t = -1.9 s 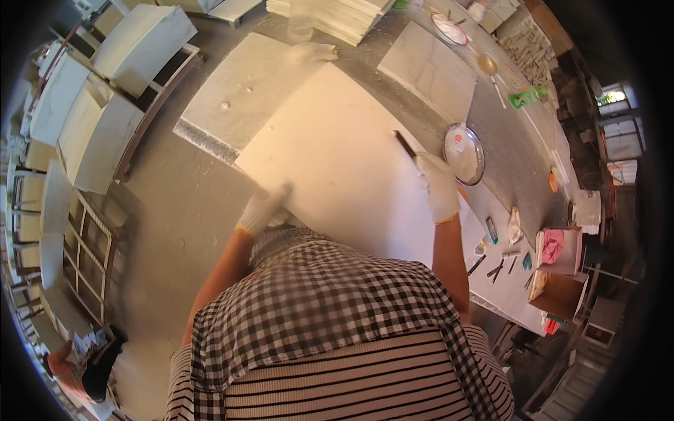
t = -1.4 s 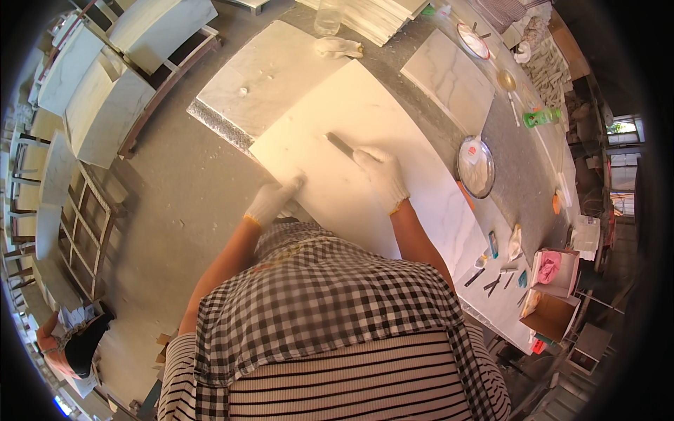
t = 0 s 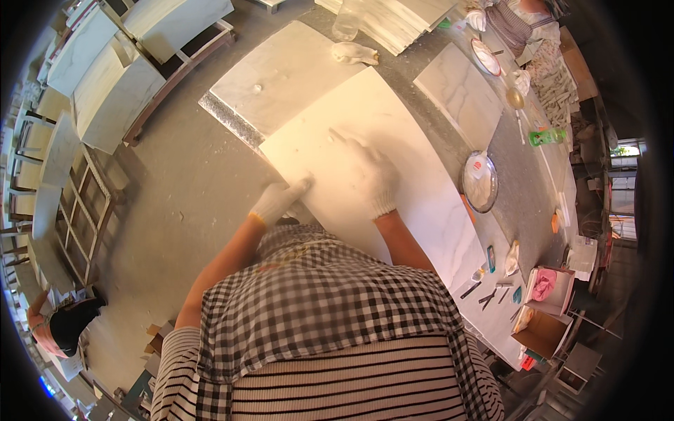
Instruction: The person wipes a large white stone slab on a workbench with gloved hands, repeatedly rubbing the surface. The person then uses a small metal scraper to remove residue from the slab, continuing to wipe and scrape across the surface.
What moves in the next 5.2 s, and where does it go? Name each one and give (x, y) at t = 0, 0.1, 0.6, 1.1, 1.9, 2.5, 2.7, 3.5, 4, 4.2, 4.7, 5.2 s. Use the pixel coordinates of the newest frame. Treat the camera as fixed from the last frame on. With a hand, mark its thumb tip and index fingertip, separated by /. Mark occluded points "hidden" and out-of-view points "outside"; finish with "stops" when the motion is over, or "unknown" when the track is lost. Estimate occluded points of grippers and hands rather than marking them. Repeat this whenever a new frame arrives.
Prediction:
small metal scraper blade: (341, 140) (337, 143) (337, 141) (326, 179) (306, 124) (296, 163) (291, 182) (295, 175) (298, 180) stops
small white glue bottle with red label: (478, 167) (478, 167) (478, 167) (478, 167) (478, 167) (478, 167) (478, 167) (467, 149) (364, 163) (359, 161) (356, 159) (353, 157)
left hand: (308, 179)/(303, 198) (308, 179)/(303, 197) (309, 178)/(301, 197) (339, 189)/(338, 196) (322, 179)/(326, 194) (308, 165)/(310, 174) (299, 169)/(306, 180) (307, 171)/(309, 184) stops
right hand: (354, 161)/(352, 145) (350, 166)/(347, 149) (352, 158)/(349, 143) (351, 192)/(340, 195) (310, 143)/(314, 137) (329, 206)/(325, 187) (448, 163)/(452, 154) (458, 152)/(462, 147) (355, 164)/(364, 158) (350, 163)/(360, 158) stops

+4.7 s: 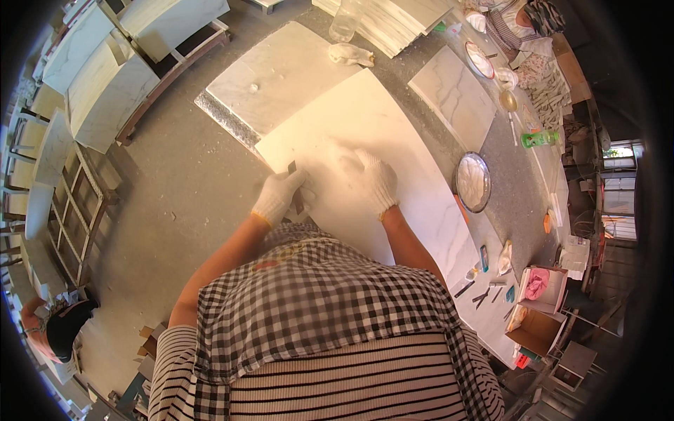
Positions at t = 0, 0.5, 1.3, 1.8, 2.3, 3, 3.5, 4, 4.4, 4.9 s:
small metal scraper blade: (295, 181) (295, 180) (295, 177) (296, 177) (295, 177) (296, 176) (298, 181) (296, 163) (298, 181) (291, 165)
small white glue bottle with red label: (352, 159) (348, 157) (331, 133) (325, 133) (325, 133) (343, 134) (334, 166) (307, 152) (295, 151) (264, 148)
left hand: (305, 174)/(308, 185) (305, 171)/(309, 184) (307, 171)/(312, 188) (307, 171)/(313, 188) (308, 169)/(309, 187) (307, 171)/(310, 187) (307, 171)/(311, 171) (309, 159)/(303, 145) (290, 145)/(303, 150) (237, 126)/(260, 134)
right hand: (341, 160)/(352, 158) (342, 160)/(352, 161) (320, 134)/(332, 124) (318, 135)/(326, 131) (318, 134)/(327, 130) (331, 138)/(333, 133) (329, 178)/(326, 171) (309, 185)/(303, 169) (307, 193)/(301, 172) (310, 186)/(303, 168)

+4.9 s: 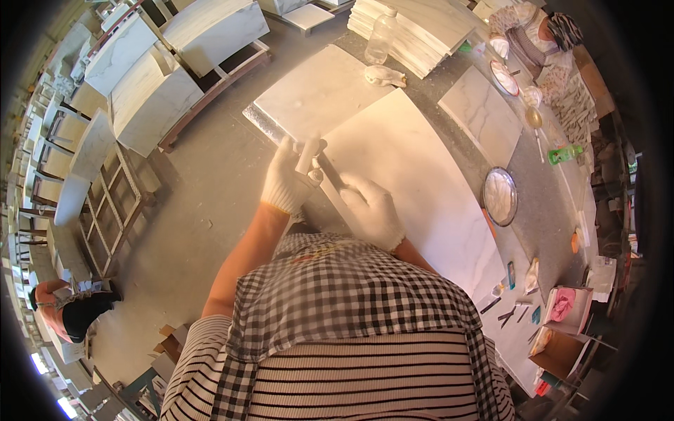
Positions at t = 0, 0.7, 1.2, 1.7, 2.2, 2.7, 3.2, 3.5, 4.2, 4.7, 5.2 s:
small metal scraper blade: (331, 173) (365, 153) (387, 166) (381, 169) (376, 167) (378, 171) stops
small white glue bottle with red label: (307, 155) (277, 147) (246, 138) (252, 119) (253, 120) (252, 130) (254, 136) (257, 139) (258, 144) (252, 143) (241, 142)
left hand: (283, 136)/(303, 144) (262, 134)/(284, 131) (254, 140)/(248, 135) (258, 126)/(251, 125) (254, 126)/(252, 131) (255, 132)/(253, 134) (256, 139)/(253, 138) (266, 142)/(263, 144) (267, 152)/(266, 146) (255, 140)/(254, 141) (253, 136)/(247, 141)
right hand: (347, 192)/(341, 176) (364, 172)/(366, 169) (388, 187)/(384, 182) (383, 187)/(378, 182) (380, 187)/(376, 179) (381, 191)/(378, 184) stops

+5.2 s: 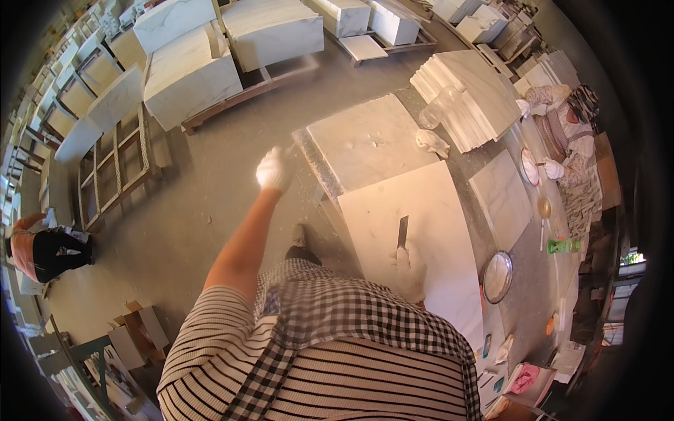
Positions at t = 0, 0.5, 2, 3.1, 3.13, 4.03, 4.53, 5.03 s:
small metal scraper blade: (402, 233) (400, 230) (312, 168) (341, 169) (345, 172) (460, 264) hidden hidden
small white glue bottle with red label: (276, 158) (281, 162) (277, 156) (271, 153) (272, 153) (433, 270) (503, 272) (504, 265)
left hand: (290, 156)/(281, 158) (290, 163)/(282, 163) (302, 170)/(295, 154) (292, 165)/(274, 141) (292, 164)/(277, 143) (434, 288)/(437, 253) (385, 273)/(381, 270) (362, 261)/(357, 258)
right hand: (401, 251)/(397, 245) (400, 249)/(395, 246) (324, 164)/(326, 164) (350, 177)/(355, 181) (355, 180)/(360, 184) (433, 273)/(441, 264) (500, 270)/(503, 272) (505, 260)/(502, 264)

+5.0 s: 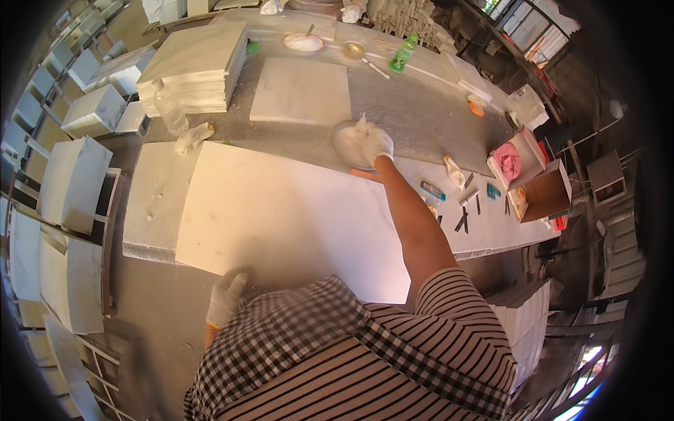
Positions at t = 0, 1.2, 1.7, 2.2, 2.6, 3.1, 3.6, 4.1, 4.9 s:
small metal scraper blade: hidden (222, 245) (214, 252) (142, 225) (140, 224) (135, 218) (196, 199) (229, 207) (224, 205)
left hand: (241, 274)/(245, 271) (235, 243)/(247, 235) (226, 254)/(241, 242) (218, 269)/(233, 272) (226, 248)/(239, 254) (226, 250)/(238, 252) (221, 250)/(232, 259) stops
right hand: (355, 126)/(360, 129) (253, 255)/(246, 242) (235, 264)/(230, 254) (151, 224)/(147, 215) (141, 220)/(139, 220) (144, 216)/(144, 212) (205, 196)/(208, 192) (244, 207)/(243, 199) (240, 209)/(225, 198)

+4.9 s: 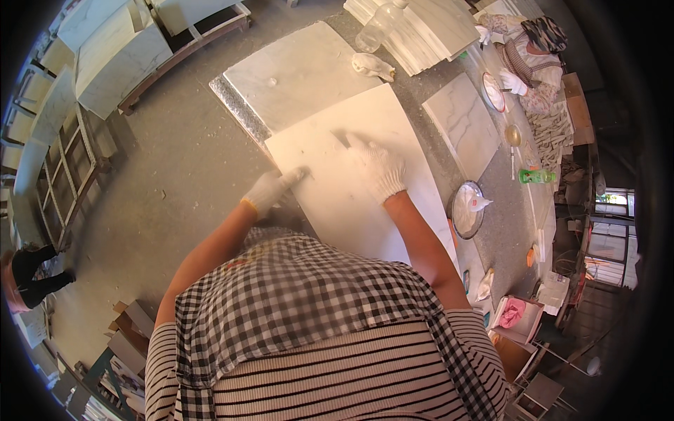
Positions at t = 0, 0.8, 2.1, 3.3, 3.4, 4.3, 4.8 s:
small metal scraper blade: (343, 140) (341, 138) (341, 143) (333, 159) (334, 164) (316, 116) (319, 127)
right hand: (353, 157)/(349, 135) (343, 152)/(338, 126) (351, 160)/(342, 137) (340, 168)/(328, 148) (347, 175)/(334, 156) (325, 129)/(314, 112) (327, 141)/(317, 124)

